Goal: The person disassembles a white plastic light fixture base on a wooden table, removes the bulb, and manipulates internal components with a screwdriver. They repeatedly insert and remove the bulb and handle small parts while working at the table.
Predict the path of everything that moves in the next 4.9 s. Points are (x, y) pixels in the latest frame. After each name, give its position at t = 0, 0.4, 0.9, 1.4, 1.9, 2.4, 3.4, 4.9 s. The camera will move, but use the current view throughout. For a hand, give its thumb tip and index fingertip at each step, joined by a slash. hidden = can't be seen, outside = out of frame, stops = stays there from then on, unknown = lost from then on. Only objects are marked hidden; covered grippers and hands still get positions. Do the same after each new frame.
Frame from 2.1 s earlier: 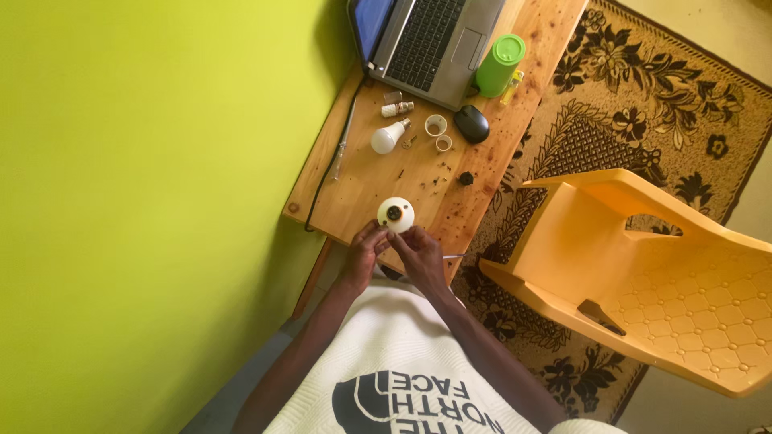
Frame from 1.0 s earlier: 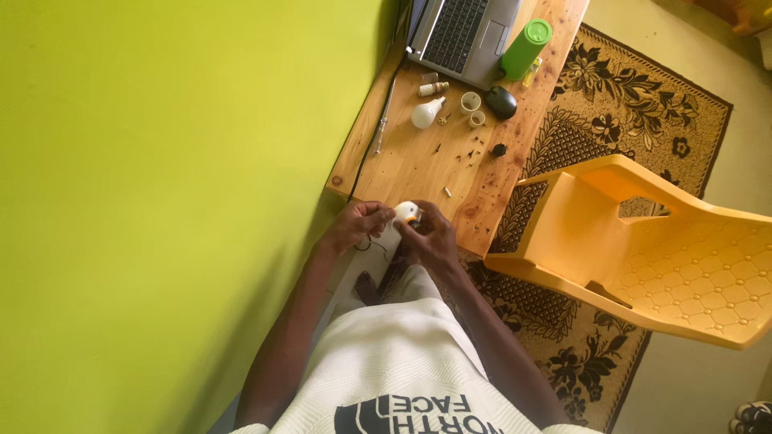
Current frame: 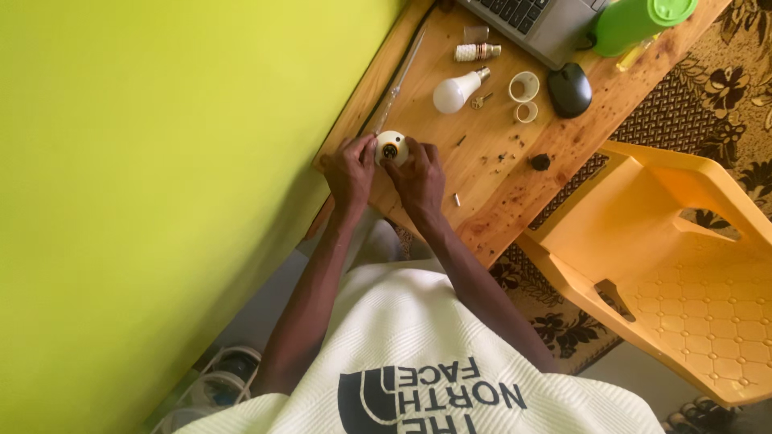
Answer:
right hand: (385, 161)/(408, 135) (385, 162)/(408, 138) (390, 167)/(409, 143) (399, 162)/(410, 144) (403, 157)/(412, 142) stops

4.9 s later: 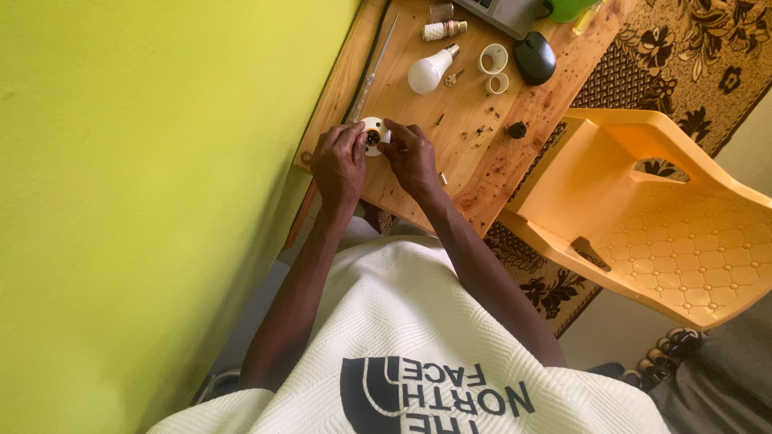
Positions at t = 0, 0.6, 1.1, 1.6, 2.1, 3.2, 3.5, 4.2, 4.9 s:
left hand: (364, 134)/(360, 124) (436, 114)/(438, 114) (443, 114)/(439, 126) (365, 107)/(371, 107) (379, 118)/(378, 116) (370, 92)/(368, 95) (371, 103)/(370, 100) (374, 111)/(372, 110) (370, 111)/(367, 110)

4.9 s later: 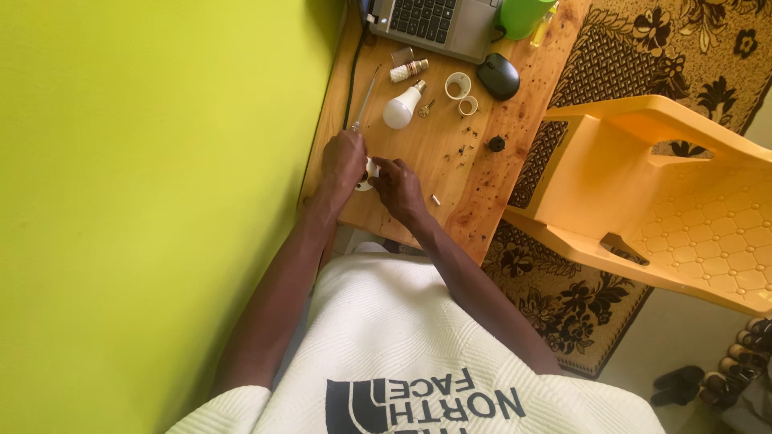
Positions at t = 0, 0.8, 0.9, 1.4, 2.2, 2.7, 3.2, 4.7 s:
left hand: (360, 154)/(357, 154) (356, 157)/(358, 151) (352, 160)/(351, 152) (332, 176)/(333, 169) (367, 214)/(371, 208) (363, 215)/(367, 214) (349, 195)/(351, 193) (357, 189)/(359, 198)
right hand: (373, 180)/(375, 159) (374, 182)/(377, 161) (372, 182)/(378, 161) (400, 175)/(404, 164) (395, 199)/(391, 196) (377, 211)/(373, 209) (362, 201)/(377, 157) (363, 199)/(375, 158)

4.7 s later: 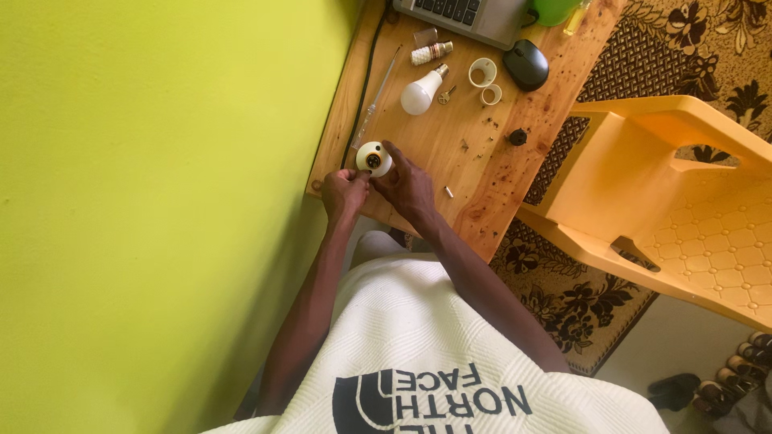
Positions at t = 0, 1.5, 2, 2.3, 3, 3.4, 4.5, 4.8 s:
clear-handled screwdriver: (374, 101) (374, 101) (374, 101) (374, 101) (374, 101) (375, 100) (342, 155) (348, 153)
left hand: (366, 172)/(367, 182) (367, 174)/(364, 182) (372, 172)/(366, 179) (371, 172)/(365, 179) (346, 161)/(341, 165) (361, 130)/(346, 131) (342, 153)/(338, 147) (351, 151)/(346, 145)
right hand: (372, 183)/(386, 141) (370, 184)/(386, 144) (374, 183)/(391, 145) (374, 183)/(390, 146) (377, 190)/(393, 143) (381, 189)/(395, 142) (382, 140)/(383, 137) (381, 140)/(382, 139)

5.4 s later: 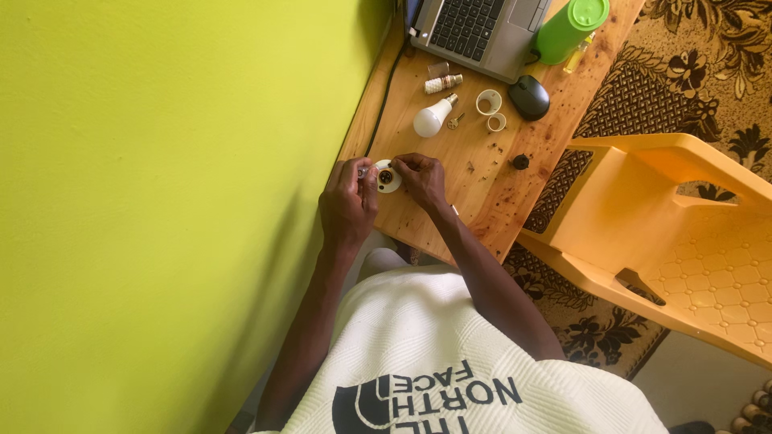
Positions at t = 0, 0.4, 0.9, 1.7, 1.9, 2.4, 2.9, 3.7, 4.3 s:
left hand: (373, 168)/(367, 164) (364, 160)/(362, 156) (371, 165)/(367, 161) (386, 173)/(385, 165) (387, 180)/(389, 168) (401, 152)/(367, 165) (391, 165)/(378, 158) (387, 162)/(374, 171) (400, 157)/(375, 172)
right hand: (395, 161)/(396, 161) (396, 160)/(397, 160) (397, 159)/(397, 161) (403, 165)/(401, 157) (393, 177)/(388, 161) (387, 169)/(384, 163) (381, 174)/(376, 157) (380, 168)/(380, 157) (390, 173)/(381, 166)

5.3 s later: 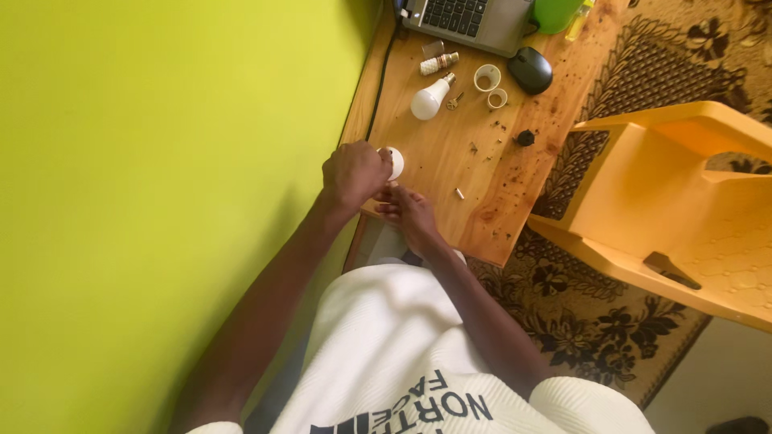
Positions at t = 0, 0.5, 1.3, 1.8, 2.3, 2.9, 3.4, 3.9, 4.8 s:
left hand: (385, 157)/(369, 167) (385, 164)/(367, 165) (380, 157)/(372, 185) (372, 178)/(365, 177) (395, 164)/(385, 185) (388, 173)/(375, 180) (355, 218)/(350, 212) (358, 214)/(353, 206) (369, 201)/(367, 203)
right hand: (396, 184)/(384, 190) (383, 158)/(371, 161) (383, 153)/(369, 166) (382, 182)/(397, 156) (385, 188)/(392, 156) (385, 188)/(391, 158) (381, 198)/(386, 198) (377, 191)/(394, 181) (379, 183)/(365, 184)

